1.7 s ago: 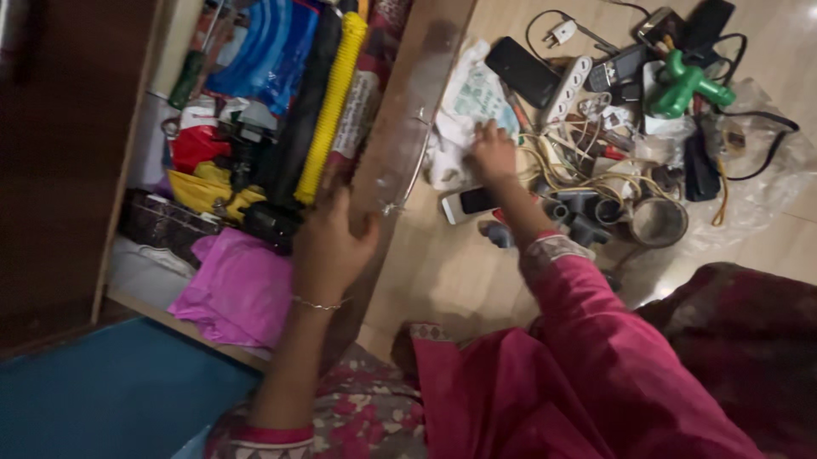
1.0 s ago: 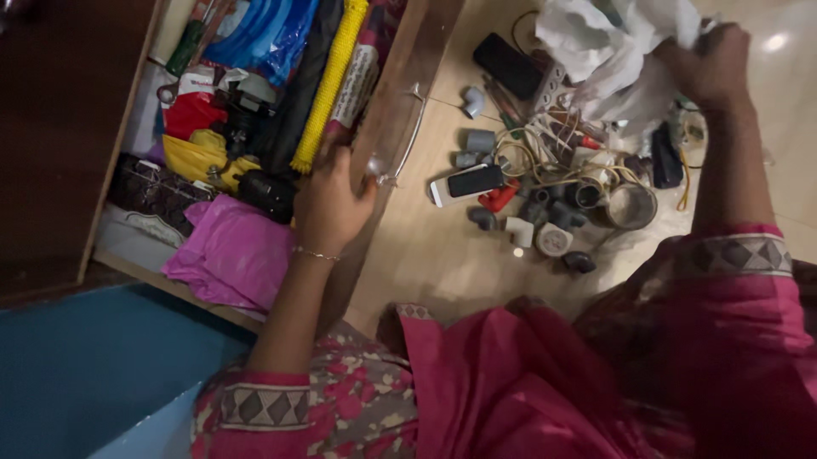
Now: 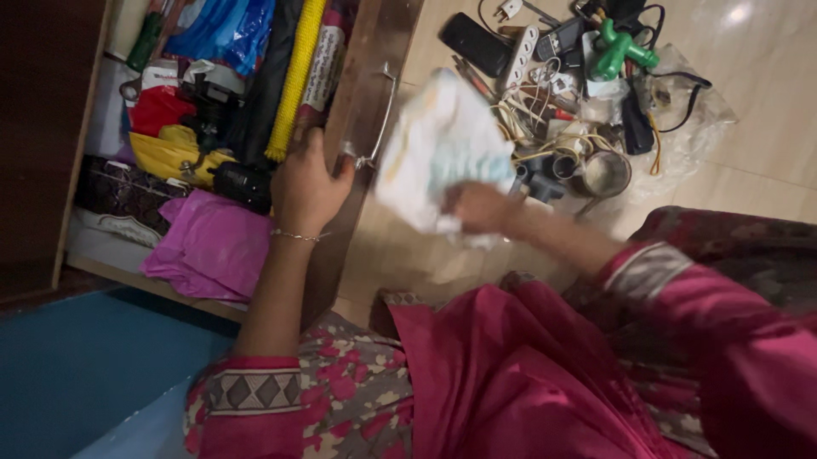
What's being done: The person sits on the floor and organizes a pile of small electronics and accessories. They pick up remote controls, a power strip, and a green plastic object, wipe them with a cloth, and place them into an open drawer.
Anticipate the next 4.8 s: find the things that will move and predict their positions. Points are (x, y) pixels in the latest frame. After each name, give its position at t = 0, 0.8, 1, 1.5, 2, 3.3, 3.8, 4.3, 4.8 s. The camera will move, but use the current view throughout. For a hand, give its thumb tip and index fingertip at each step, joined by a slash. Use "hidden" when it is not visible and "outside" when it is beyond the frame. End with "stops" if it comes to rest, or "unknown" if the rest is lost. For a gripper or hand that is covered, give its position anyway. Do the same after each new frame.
white plastic bag: (440, 153) (441, 245) (447, 245) stops
white smartphone: (432, 173) (432, 173) (432, 173) (450, 165) (468, 157) hidden (467, 237) (459, 246) (459, 246)
slim black smartphone: (455, 159) (455, 159) (455, 159) (455, 159) (488, 153) stops
left hand: (349, 155)/(321, 138) (348, 157)/(325, 133) (349, 156)/(325, 134) (351, 147)/(326, 135) (351, 151)/(322, 124) (348, 146)/(322, 129) (358, 146)/(331, 116) (356, 146)/(336, 110) (357, 141)/(338, 105)
right hand: (459, 226)/(444, 212) (453, 252)/(446, 241) (448, 259)/(449, 245) (423, 186)/(416, 167) (446, 183)/(438, 167) (460, 201)/(458, 161) (482, 247)/(471, 231) (588, 153)/(603, 139) (573, 185)/(583, 181)

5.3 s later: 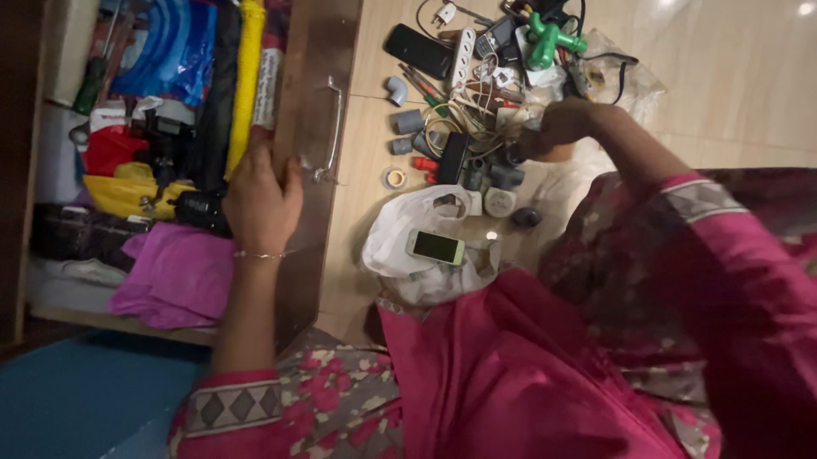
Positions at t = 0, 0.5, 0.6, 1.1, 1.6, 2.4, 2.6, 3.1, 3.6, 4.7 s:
brown packing tape roll: (549, 143) (399, 165) (381, 189) (434, 196) (428, 213) stops
green plastic tap: (550, 40) (550, 40) (550, 40) (550, 40) (550, 40) (532, 45) (541, 49) (506, 28) (390, 169) (342, 166)
left hand: (289, 156)/(263, 131) (407, 223)/(342, 155) (409, 229)/(347, 158) (358, 202)/(344, 189) (305, 174)/(253, 133) (313, 180)/(260, 117) (314, 181)/(262, 122) (301, 173)/(245, 117) (386, 209)/(383, 174) (337, 173)/(356, 156)
right hand: (534, 148)/(541, 143) (424, 171)/(411, 167) (406, 198)/(395, 198) (442, 221)/(433, 212) (442, 233)/(431, 223) (531, 54)/(550, 59) (520, 54)/(544, 61) (498, 47)/(515, 38) (417, 210)/(412, 156) (363, 192)/(329, 174)

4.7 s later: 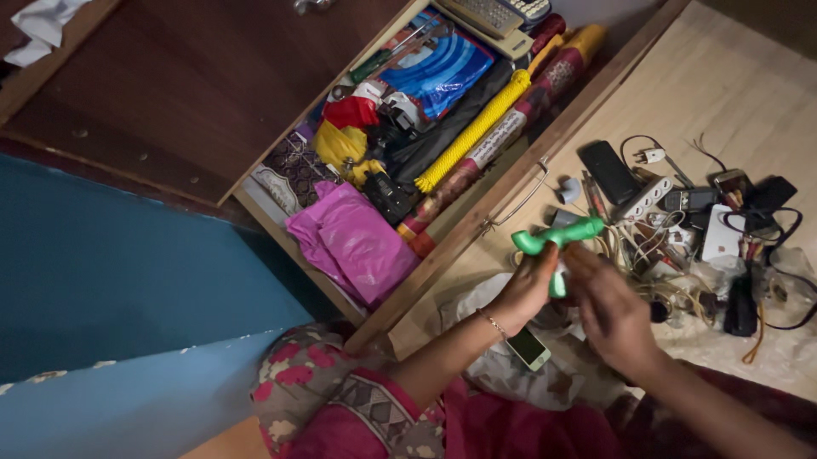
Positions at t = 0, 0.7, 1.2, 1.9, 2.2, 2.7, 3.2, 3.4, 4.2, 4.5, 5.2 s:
green plastic tap: (553, 242) (548, 244) (542, 239) (545, 233) (564, 227) (528, 220) (556, 241) (550, 221) (555, 219) (545, 226) (556, 246)
small white wiping cloth: (562, 268) (547, 273) hidden hidden hidden (564, 237) (578, 236) (570, 242) (575, 259) (579, 254) (575, 286)
left hand: (551, 247)/(564, 239) (528, 236)/(562, 244) (529, 234)/(551, 231) (513, 231)/(547, 226) (556, 247)/(556, 233) (545, 246)/(547, 229) (570, 266)/(567, 239) (546, 248)/(535, 225) (547, 249)/(545, 223) (554, 258)/(552, 234) (562, 278)/(568, 232)
right hand: (579, 283)/(567, 253) (559, 313)/(558, 295) (577, 283)/(573, 264) (551, 277)/(553, 238) (567, 273)/(584, 229) (556, 285)/(558, 234) (596, 254)/(583, 231) (593, 269)/(573, 249) (582, 250)/(577, 236) (569, 272)/(576, 238) (585, 250)/(559, 245)

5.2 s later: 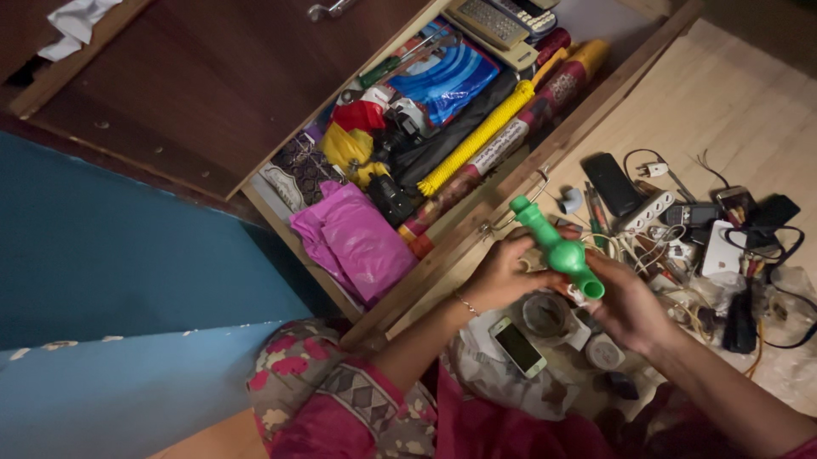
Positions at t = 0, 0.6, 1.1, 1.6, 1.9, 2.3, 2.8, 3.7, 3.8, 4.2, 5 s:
green plastic tap: (562, 252) (561, 256) (556, 251) (541, 238) (543, 236) (562, 247) (549, 237) (561, 252) (569, 258) (585, 229) (541, 223)
small white wiping cloth: (578, 293) (567, 311) (616, 246) hidden hidden hidden (601, 226) (581, 224) (559, 228) (608, 229) (580, 237)
left hand: (565, 285)/(573, 240) (565, 298)/(576, 235) (553, 275)/(554, 250) (547, 273)/(540, 242) (553, 268)/(542, 238) (552, 268)/(551, 231) (540, 259)/(538, 224) (554, 281)/(555, 245) (556, 283)/(550, 239) (551, 242)/(536, 213) (546, 253)/(543, 225)
right hand: (590, 258)/(564, 252) (600, 277)/(568, 257) (612, 251)/(600, 236) (560, 283)/(564, 231) (574, 282)/(568, 233) (555, 282)/(548, 283) (624, 215)/(594, 208) (588, 227)/(579, 217) (591, 229)/(576, 228) (576, 240)/(594, 219) (589, 239)/(578, 220)

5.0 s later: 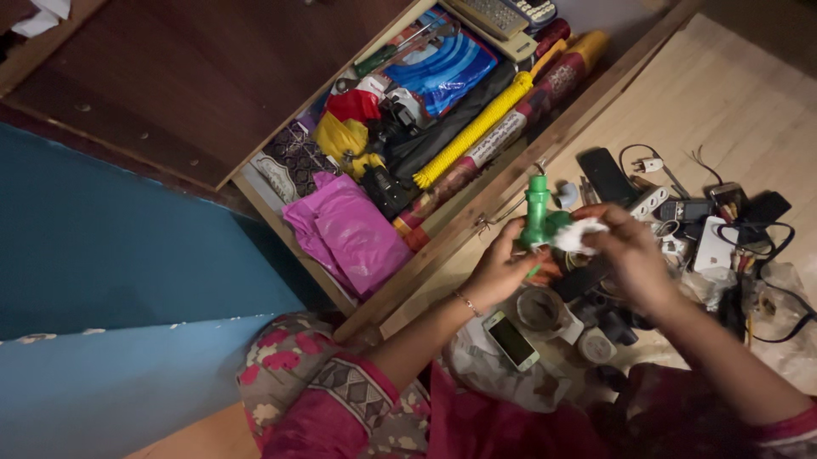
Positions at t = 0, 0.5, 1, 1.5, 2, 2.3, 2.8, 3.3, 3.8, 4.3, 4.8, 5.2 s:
green plastic tap: (540, 221) (543, 224) (553, 231) (547, 240) (534, 234) (535, 234) (546, 228) (537, 223) (524, 186) (454, 142) (459, 85) (449, 52)
small white wiping cloth: (578, 236) (551, 240) (604, 211) (600, 235) (601, 242) (608, 237) hidden hidden hidden hidden hidden hidden
left hand: (544, 250)/(542, 222) (543, 268)/(536, 227) (544, 263)/(538, 227) (534, 270)/(541, 234) (506, 254)/(539, 232) (509, 251)/(539, 231) (548, 268)/(539, 228) (540, 258)/(537, 229) (518, 226)/(503, 183) (437, 175)/(439, 135) (456, 121)/(461, 71) (448, 84)/(451, 58)
right hand: (587, 237)/(577, 218) (549, 263)/(553, 235) (601, 216)/(604, 201) (592, 239)/(588, 218) (586, 256)/(589, 236) (600, 245)/(596, 235) (573, 246)/(576, 231) (561, 258)/(556, 245) (614, 244)/(602, 222) (609, 256)/(598, 239) (618, 260)/(608, 244) (628, 259)/(618, 237)

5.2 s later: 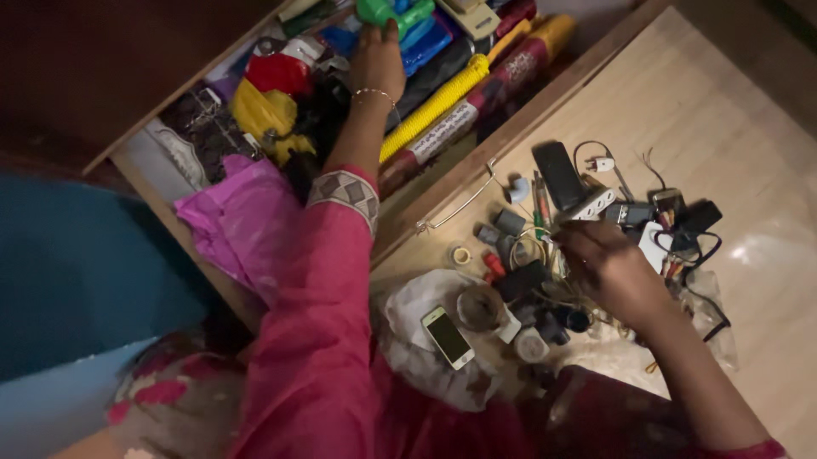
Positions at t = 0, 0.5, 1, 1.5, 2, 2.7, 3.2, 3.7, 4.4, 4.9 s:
brown packing tape roll: (480, 307) (480, 307) (480, 307) (492, 316) (500, 317) (391, 175) (247, 96) (260, 83) (262, 97) (262, 97)
green plastic tap: (389, 13) (386, 20) hidden hidden hidden hidden (391, 40) (391, 40) hidden hidden
left hand: (388, 51)/(391, 20) (408, 55)/(409, 44) (524, 291)/(532, 278) (477, 327)/(467, 308) (517, 336)/(499, 289) (426, 208)/(392, 136) (275, 95)/(225, 62) (283, 86)/(247, 42) (519, 266)/(535, 249) (570, 262)/(571, 244)
right hand: (567, 258)/(557, 235) (590, 272)/(574, 237) (681, 314)/(676, 298) (738, 375)/(731, 353) (720, 356)/(718, 336) (642, 300)/(630, 279) (625, 286)/(616, 264) (622, 293)/(606, 267) (770, 329)/(765, 317) (804, 362)/(794, 350)

